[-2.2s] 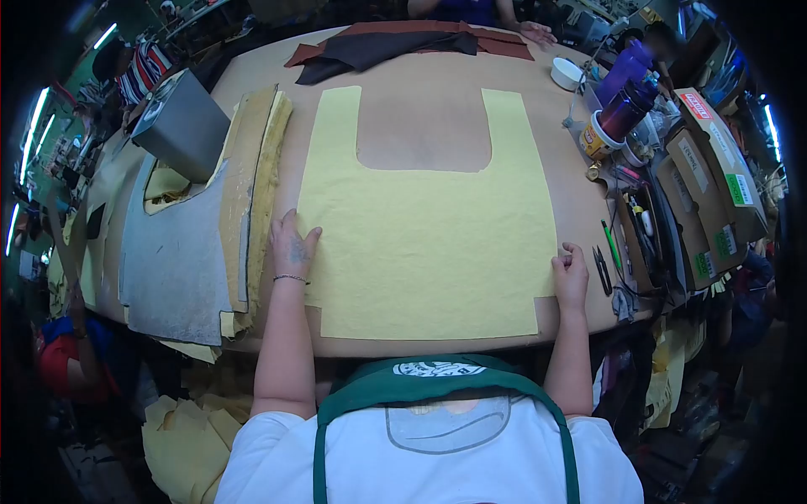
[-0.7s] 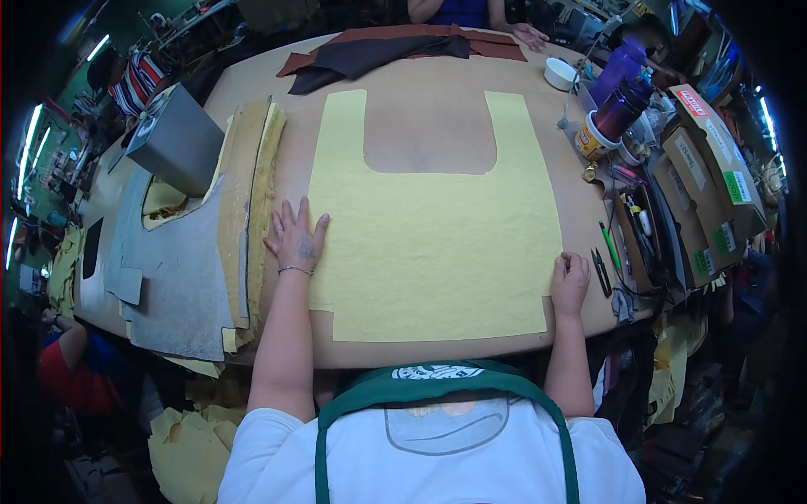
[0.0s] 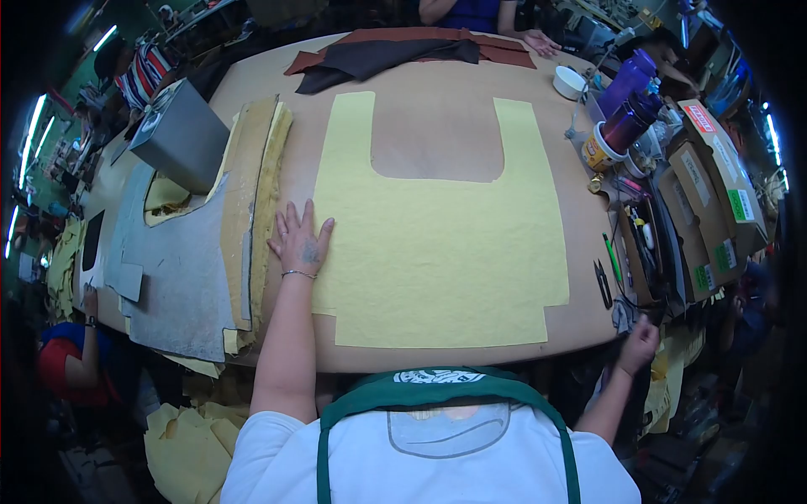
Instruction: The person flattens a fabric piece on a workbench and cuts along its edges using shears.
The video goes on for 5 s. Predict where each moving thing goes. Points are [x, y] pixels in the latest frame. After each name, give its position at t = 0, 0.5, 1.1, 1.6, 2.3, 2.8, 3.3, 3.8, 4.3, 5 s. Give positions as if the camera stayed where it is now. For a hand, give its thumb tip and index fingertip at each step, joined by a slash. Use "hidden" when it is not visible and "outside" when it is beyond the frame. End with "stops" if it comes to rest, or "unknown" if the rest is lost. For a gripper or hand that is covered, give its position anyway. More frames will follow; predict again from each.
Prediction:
right hand: [643, 319]/[640, 328] [675, 337]/[674, 342] [651, 336]/[655, 338] [649, 330]/[654, 334] [545, 304]/[558, 290] [545, 304]/[557, 290] [545, 304]/[558, 290] [547, 304]/[558, 292] [597, 291]/[606, 284] [598, 290]/[605, 283]

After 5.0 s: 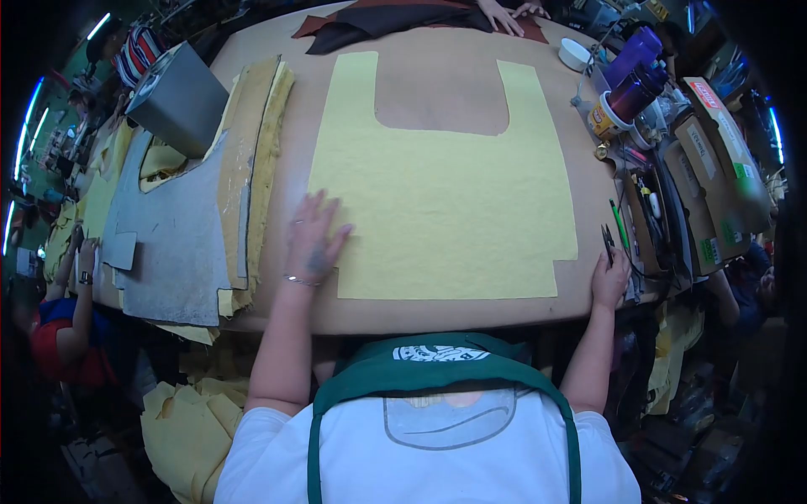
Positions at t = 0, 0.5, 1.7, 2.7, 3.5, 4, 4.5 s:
left hand: [347, 228]/[335, 201] [302, 233]/[289, 212] [398, 249]/[387, 212] [318, 221]/[308, 200] [301, 238]/[292, 216] stops
right hand: [606, 255]/[613, 249] [612, 268]/[619, 262] [606, 264]/[609, 266] [606, 265]/[610, 266] [605, 262]/[612, 261] [604, 266]/[611, 267] [601, 259]/[606, 259]

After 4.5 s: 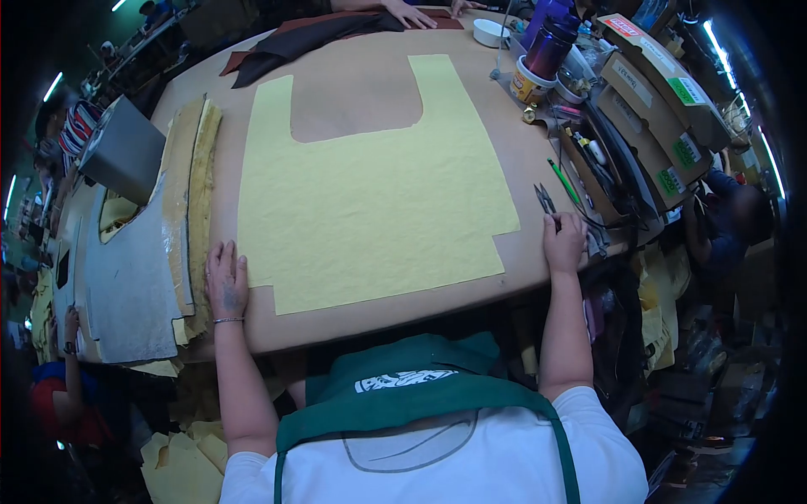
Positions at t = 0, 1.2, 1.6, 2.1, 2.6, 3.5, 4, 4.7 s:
right hand: [550, 219]/[555, 218] [543, 219]/[550, 220] [578, 163]/[587, 154] [570, 173]/[577, 160] [562, 169]/[579, 155] [560, 180]/[580, 156] [562, 176]/[582, 156] [565, 173]/[582, 156]

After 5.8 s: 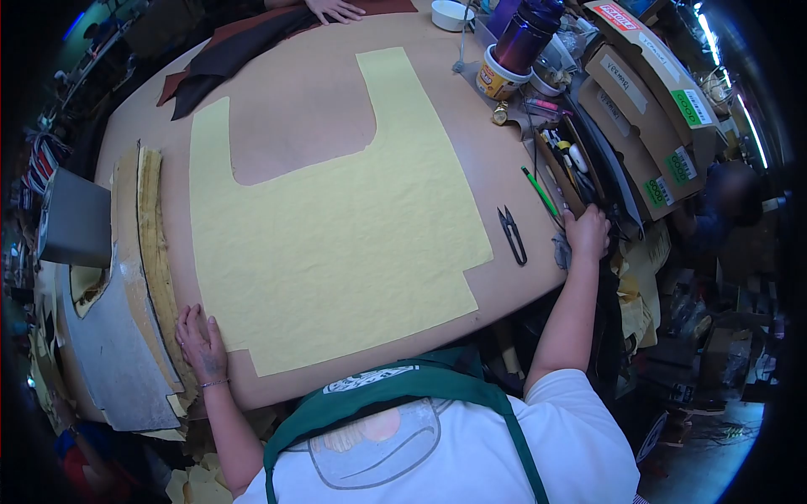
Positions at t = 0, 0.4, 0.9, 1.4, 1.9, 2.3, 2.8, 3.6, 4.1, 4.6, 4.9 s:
large silver shears: hidden hidden hidden hidden hidden hidden hidden [622, 295] [396, 228] [394, 224] [420, 229]
right hand: [569, 215]/[589, 210] [572, 214]/[589, 209] [553, 224]/[559, 215] [542, 210]/[550, 205] [637, 280]/[624, 285] [644, 226]/[639, 233] [604, 173]/[613, 180] [592, 343]/[605, 334] [447, 184]/[431, 171] [364, 288]/[360, 265] [425, 289]/[431, 279]

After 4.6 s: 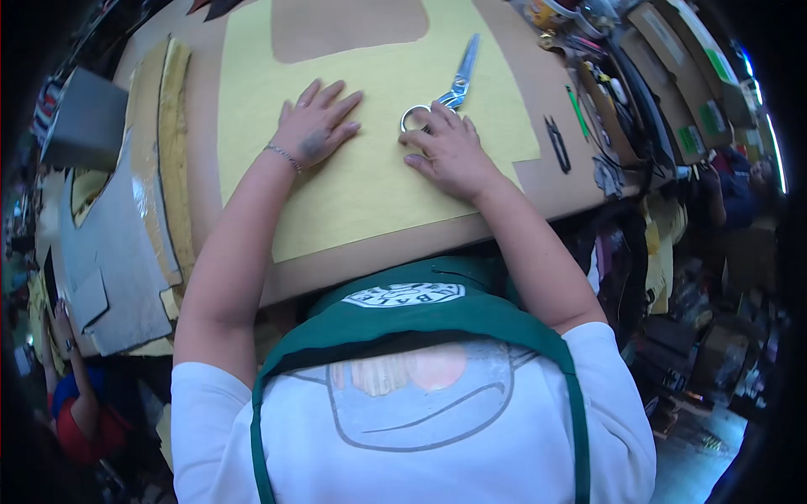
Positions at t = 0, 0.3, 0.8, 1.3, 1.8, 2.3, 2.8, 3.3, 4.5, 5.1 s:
yellow U-shaped fabric piece: [369, 126] [369, 126] [369, 126] [369, 122] [357, 100] [371, 110] [410, 108] [407, 114] [407, 114] [414, 124]
large silver shears: [451, 98] [477, 107] [494, 133] [588, 171] [577, 164] [563, 165] [531, 222] [485, 268] [455, 296] [420, 294]
left hand: [355, 126]/[355, 94] [356, 126]/[356, 96] [257, 116]/[253, 100] [439, 162]/[445, 122] [465, 87]/[448, 59] [387, 125]/[361, 83] [447, 136]/[429, 88] [352, 253]/[349, 220] [351, 253]/[344, 235] [370, 241]/[373, 251]
right hand: [411, 162]/[409, 137] [476, 170]/[483, 161] [509, 169]/[508, 166] [585, 202]/[563, 210] [574, 200]/[558, 207] [563, 206]/[550, 208] [522, 277]/[521, 268] [502, 327]/[506, 320] [489, 333]/[484, 343] [430, 340]/[444, 335]

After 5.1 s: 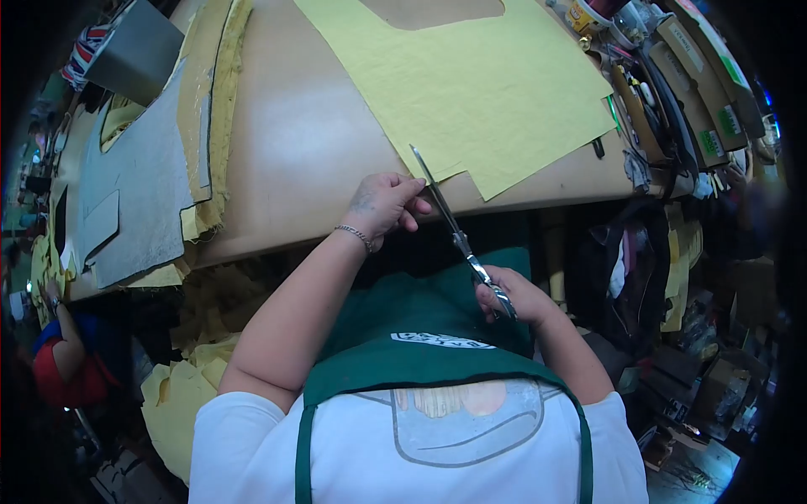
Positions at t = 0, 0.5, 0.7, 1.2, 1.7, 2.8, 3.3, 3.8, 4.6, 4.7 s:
yellow U-shaped fabric piece: [469, 86] [471, 88] [471, 87] [469, 86] [466, 86] [457, 85] [457, 81] [456, 77] stops
large silver shears: [463, 243] [453, 234] [454, 234] [455, 234] [457, 235] [435, 200] [415, 170] [411, 163] [391, 136] [389, 134]
right hand: [471, 290]/[481, 295] [463, 282]/[470, 288] [463, 282]/[471, 288] [461, 281]/[477, 293] [460, 276]/[480, 292] [436, 238]/[462, 259] [425, 198]/[450, 237] [415, 192]/[439, 226] [396, 150]/[428, 201] [393, 148]/[427, 198]

